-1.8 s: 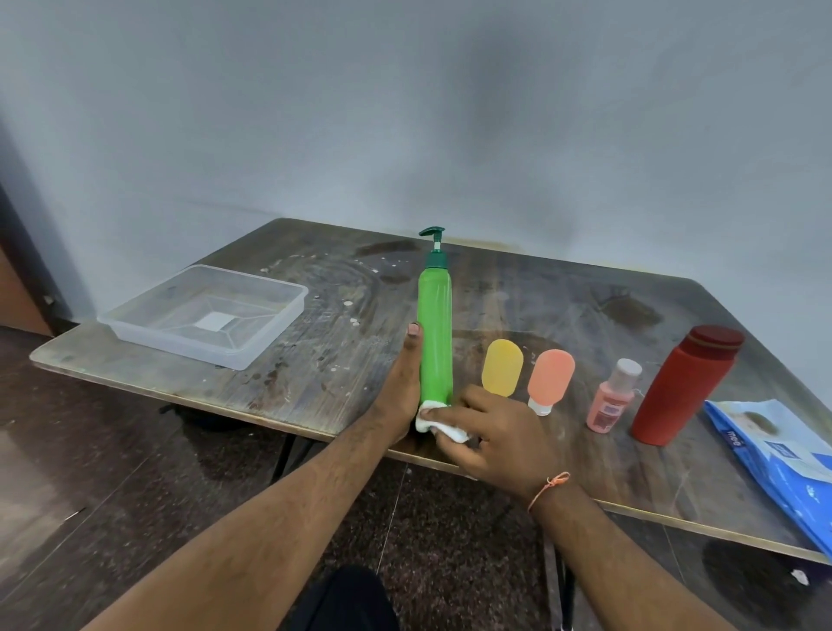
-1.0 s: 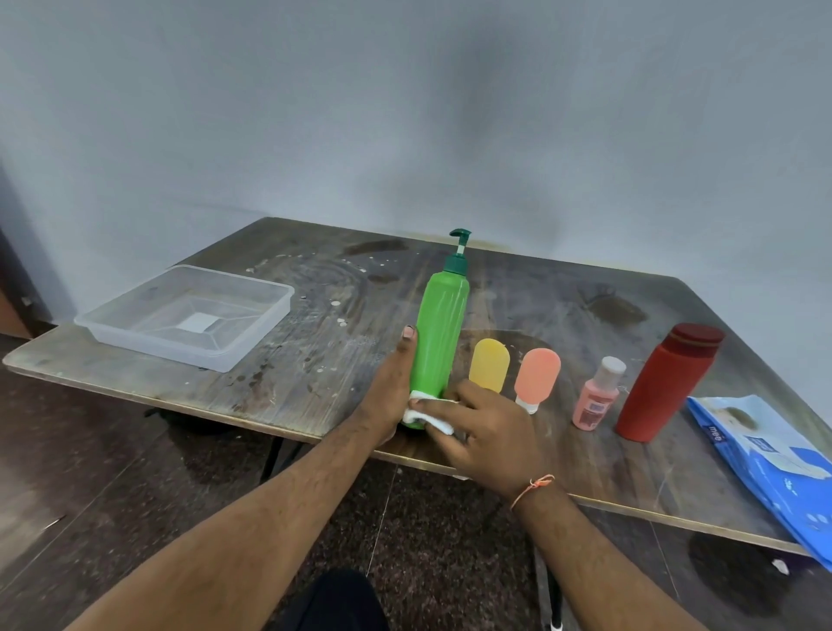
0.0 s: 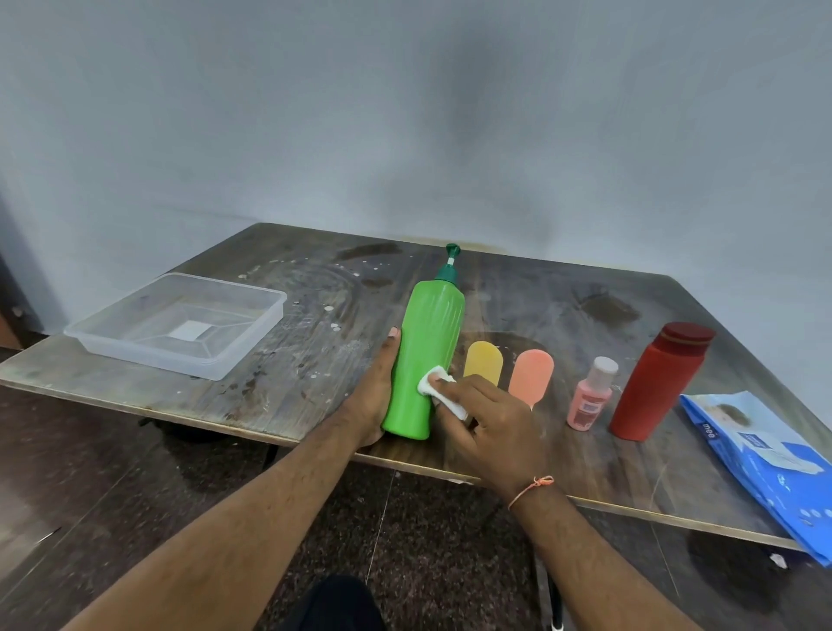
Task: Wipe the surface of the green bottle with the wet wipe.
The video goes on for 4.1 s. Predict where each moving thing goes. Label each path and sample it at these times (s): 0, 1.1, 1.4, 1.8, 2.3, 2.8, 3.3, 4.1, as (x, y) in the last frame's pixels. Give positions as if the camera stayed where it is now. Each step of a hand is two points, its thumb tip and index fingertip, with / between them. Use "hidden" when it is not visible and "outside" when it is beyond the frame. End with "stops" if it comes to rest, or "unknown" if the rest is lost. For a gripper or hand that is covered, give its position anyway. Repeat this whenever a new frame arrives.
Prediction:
white wet wipe: (441, 389) (453, 394) (456, 391) (460, 393) (436, 400) (419, 386) (432, 329) (455, 303)
left hand: (397, 329)/(435, 358) (390, 334)/(436, 356) (398, 337)/(438, 359) (399, 341)/(442, 361) (406, 338)/(443, 362) (407, 344)/(443, 368) (414, 337)/(445, 370) (419, 339)/(448, 379)
right hand: (445, 399)/(437, 374) (448, 394)/(447, 382) (450, 388)/(451, 374) (456, 386)/(457, 375) (437, 409)/(430, 387) (419, 401)/(409, 382) (435, 337)/(425, 317) (461, 310)/(454, 288)

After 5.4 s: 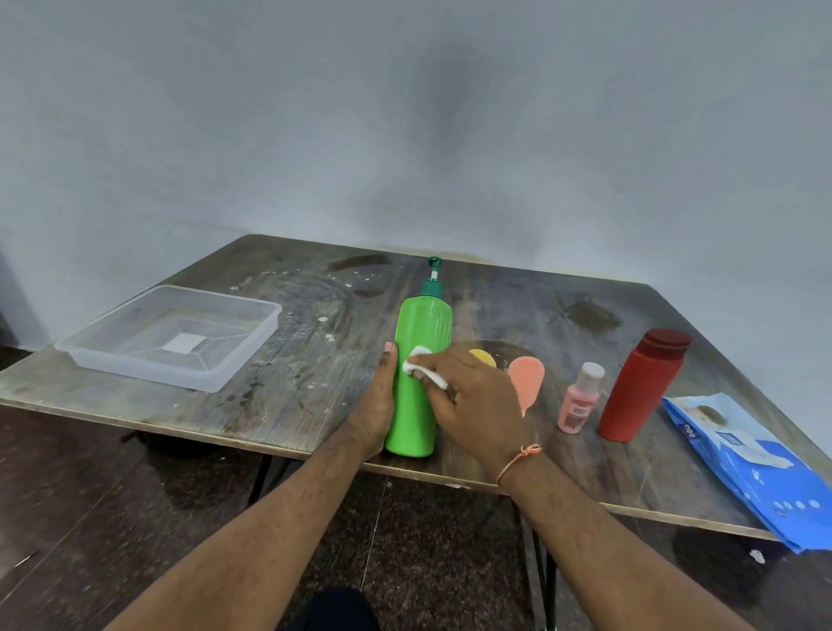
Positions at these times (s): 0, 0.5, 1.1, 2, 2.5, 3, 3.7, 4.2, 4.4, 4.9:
white wet wipe: (421, 366) (446, 363) (454, 363) (447, 376) (431, 363) (430, 321) (421, 341) (454, 339) (450, 370) (445, 380)
right hand: (426, 372)/(415, 358) (446, 362)/(444, 351) (453, 360)/(448, 349) (441, 376)/(439, 366) (432, 364)/(430, 353) (431, 327)/(429, 316) (420, 348)/(416, 335) (450, 337)/(449, 333) (446, 361)/(449, 374) (440, 385)/(440, 370)

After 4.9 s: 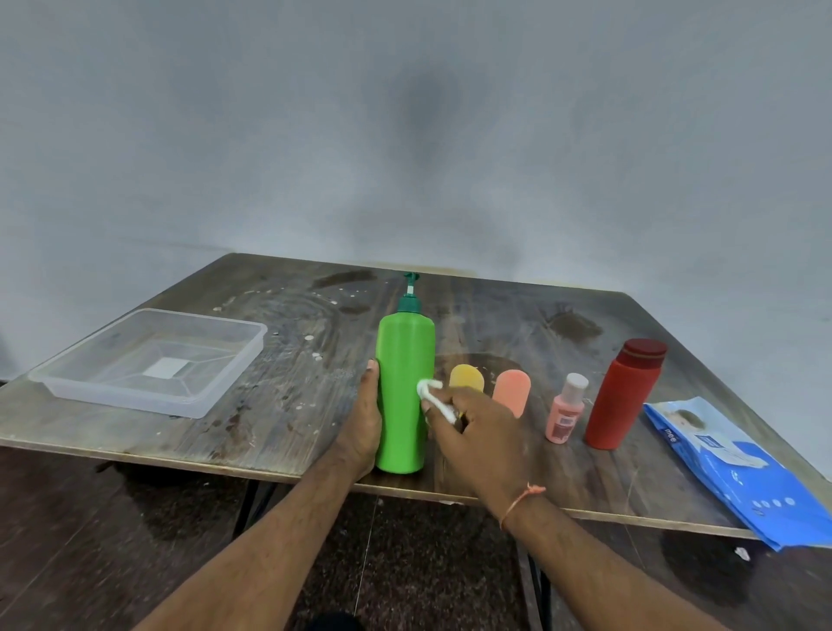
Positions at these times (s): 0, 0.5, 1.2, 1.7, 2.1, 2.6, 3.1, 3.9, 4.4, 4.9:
green pump bottle: (404, 379) (395, 374) (392, 371) (393, 373) (394, 373) (407, 375) (410, 373) (400, 377) (362, 363) (363, 359)
white wet wipe: (434, 397) (439, 465) (438, 444) (439, 443) (437, 431) (446, 418) (446, 424) (427, 429) (411, 426) (386, 430)
left hand: (375, 364)/(424, 380) (365, 360)/(426, 386) (360, 359)/(421, 382) (362, 361)/(419, 382) (366, 365)/(415, 387) (427, 391)/(405, 365) (433, 396)/(429, 383) (382, 370)/(423, 378) (328, 355)/(395, 367) (332, 353)/(392, 367)
right hand: (430, 402)/(428, 388) (424, 465)/(434, 472) (427, 430)/(429, 440) (429, 427)/(427, 432) (428, 422)/(426, 409) (440, 419)/(433, 401) (431, 436)/(434, 407) (422, 435)/(419, 421) (411, 434)/(407, 420) (401, 440)/(389, 424)

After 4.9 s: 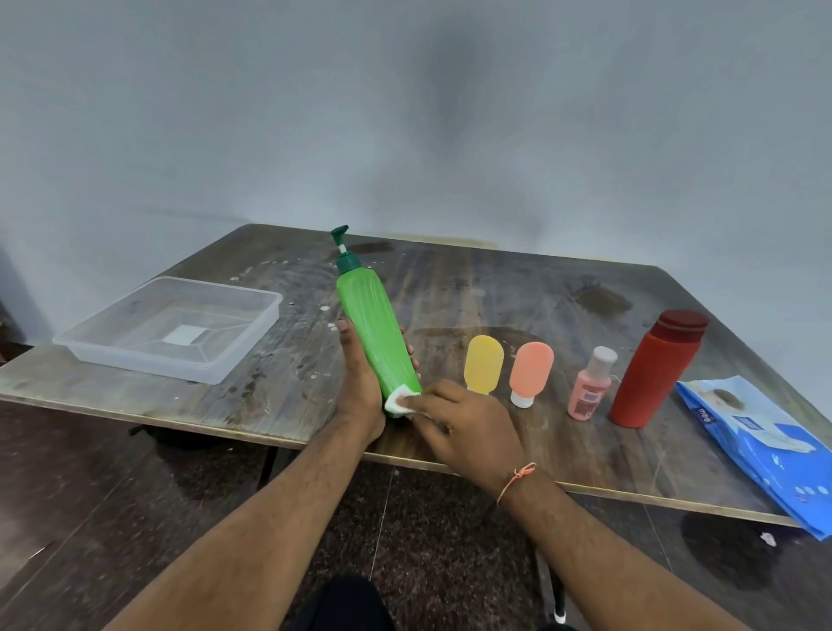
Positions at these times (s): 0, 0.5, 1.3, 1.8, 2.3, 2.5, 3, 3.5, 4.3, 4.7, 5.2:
green pump bottle: (377, 328) (389, 326) (433, 340) (433, 338) (431, 337) (429, 338) (426, 343) (426, 343) stops
white wet wipe: (400, 401) (398, 407) (417, 375) (414, 359) (417, 345) (416, 343) (425, 289) (429, 316) (440, 295) (429, 375) (442, 298)
left hand: (345, 320)/(407, 337) (366, 320)/(424, 352) (401, 333)/(438, 368) (409, 336)/(443, 358) (410, 333)/(437, 348) (404, 333)/(437, 348) (403, 334)/(439, 362) (400, 333)/(438, 354) (397, 328)/(439, 349) stops
right hand: (415, 411)/(403, 395) (412, 415)/(398, 400) (437, 388)/(421, 365) (435, 374)/(415, 351) (439, 355)/(417, 338) (436, 361)/(417, 339) (447, 305)/(430, 287) (451, 327)/(434, 311) (453, 307)/(442, 287) (437, 392)/(426, 370) (452, 308)/(445, 292)

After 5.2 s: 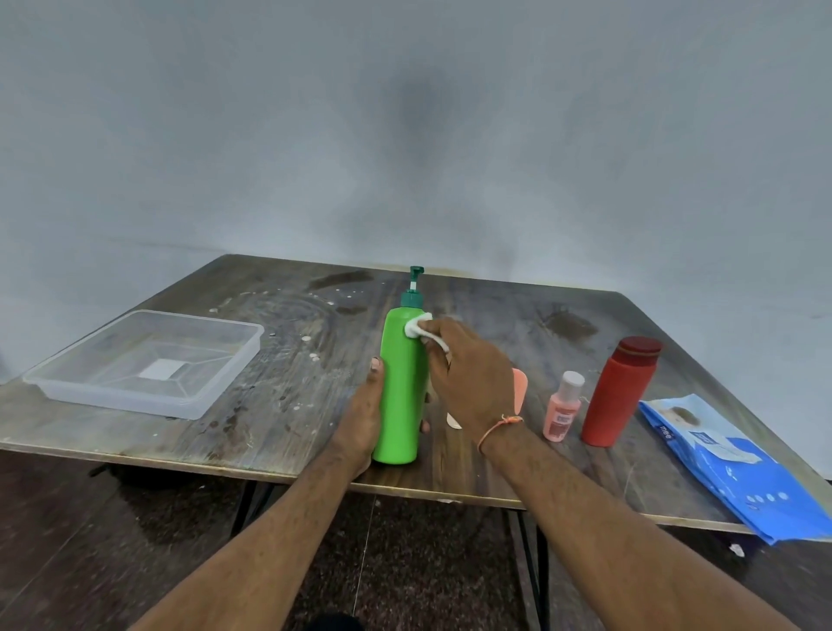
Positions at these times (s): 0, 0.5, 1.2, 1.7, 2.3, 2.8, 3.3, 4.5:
white wet wipe: (422, 329) (415, 430) (414, 452) (416, 440) (421, 315) (425, 405) (416, 392) (399, 456)
left hand: (380, 358)/(423, 380) (371, 361)/(413, 381) (362, 357)/(402, 379) (360, 358)/(397, 378) (373, 357)/(402, 376) (362, 363)/(397, 376) (362, 363)/(396, 374) (363, 365)/(399, 384)
right hand: (433, 339)/(426, 324) (425, 439)/(413, 424) (425, 465)/(416, 450) (421, 451)/(415, 438) (428, 321)/(419, 304) (420, 410)/(426, 421) (422, 405)/(411, 379) (406, 466)/(396, 460)

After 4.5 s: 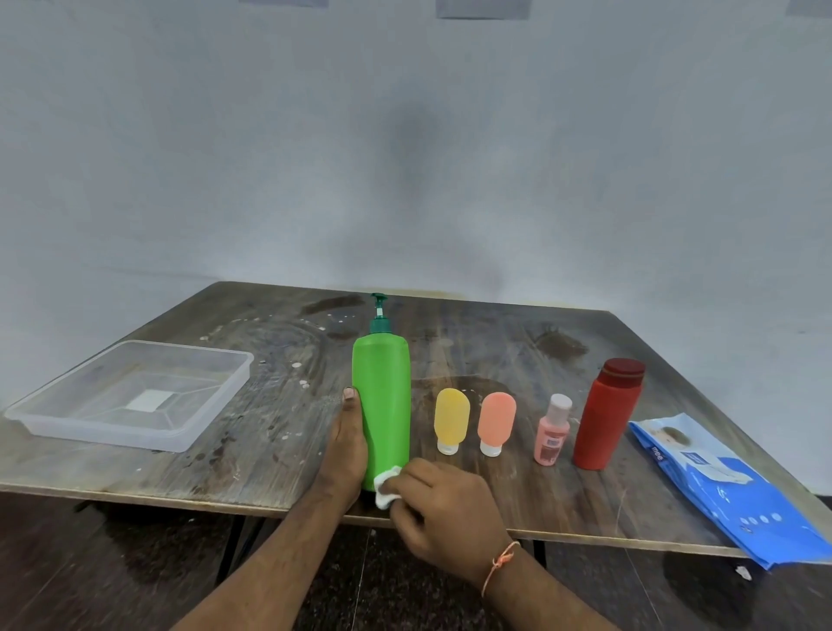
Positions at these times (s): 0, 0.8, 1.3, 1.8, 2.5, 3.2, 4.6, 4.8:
green pump bottle: (382, 397) (383, 398) (383, 398) (377, 393) (383, 395) (384, 405) (394, 402) (399, 405)
white wet wipe: (386, 487) (417, 475) (415, 444) (378, 447) (374, 414) (373, 384) (412, 429) (423, 374)
left hand: (350, 393)/(387, 411) (350, 391)/(386, 403) (362, 392)/(379, 402) (383, 388)/(392, 411) (356, 390)/(401, 406) (359, 390)/(406, 407) (388, 402)/(415, 418) (394, 404)/(409, 404)
right hand: (394, 497)/(383, 490) (416, 474)/(413, 473) (412, 452)/(408, 433) (384, 457)/(378, 438) (388, 423)/(378, 407) (392, 389)/(380, 377) (412, 429)/(409, 412) (422, 371)/(422, 361)

